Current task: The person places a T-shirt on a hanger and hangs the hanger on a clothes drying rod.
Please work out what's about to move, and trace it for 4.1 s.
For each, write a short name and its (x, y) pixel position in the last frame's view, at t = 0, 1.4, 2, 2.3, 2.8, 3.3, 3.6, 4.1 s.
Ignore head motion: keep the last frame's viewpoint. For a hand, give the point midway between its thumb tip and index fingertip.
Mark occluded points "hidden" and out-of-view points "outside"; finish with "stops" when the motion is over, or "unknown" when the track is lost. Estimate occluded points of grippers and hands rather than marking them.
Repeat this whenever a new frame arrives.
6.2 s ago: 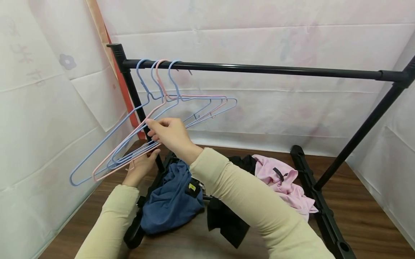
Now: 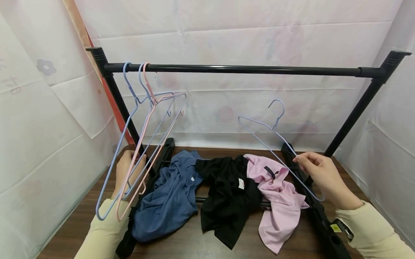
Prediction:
light blue wire hanger: (274, 142) (286, 148) (294, 150) (298, 152) (301, 155) (300, 157) (300, 157) hidden
left hand: (136, 156) (203, 163) (239, 161) (252, 157) (269, 157) (277, 169) (274, 176) unknown
right hand: (291, 159) (302, 165) (310, 169) (315, 172) (318, 175) stops

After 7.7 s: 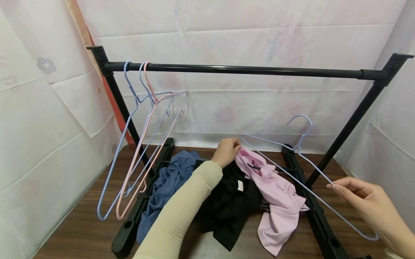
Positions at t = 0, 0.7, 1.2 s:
left hand: (237, 148) (229, 143) unknown

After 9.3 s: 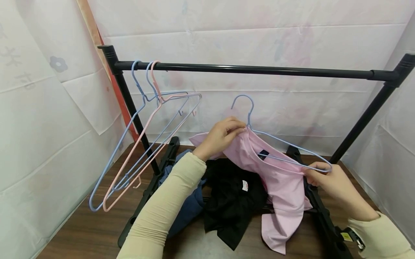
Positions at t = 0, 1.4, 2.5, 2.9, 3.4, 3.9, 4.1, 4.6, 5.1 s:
right hand: (300, 173) (323, 160) (282, 151) (281, 150) (298, 143) (293, 151) (292, 153) (284, 151) (282, 146)

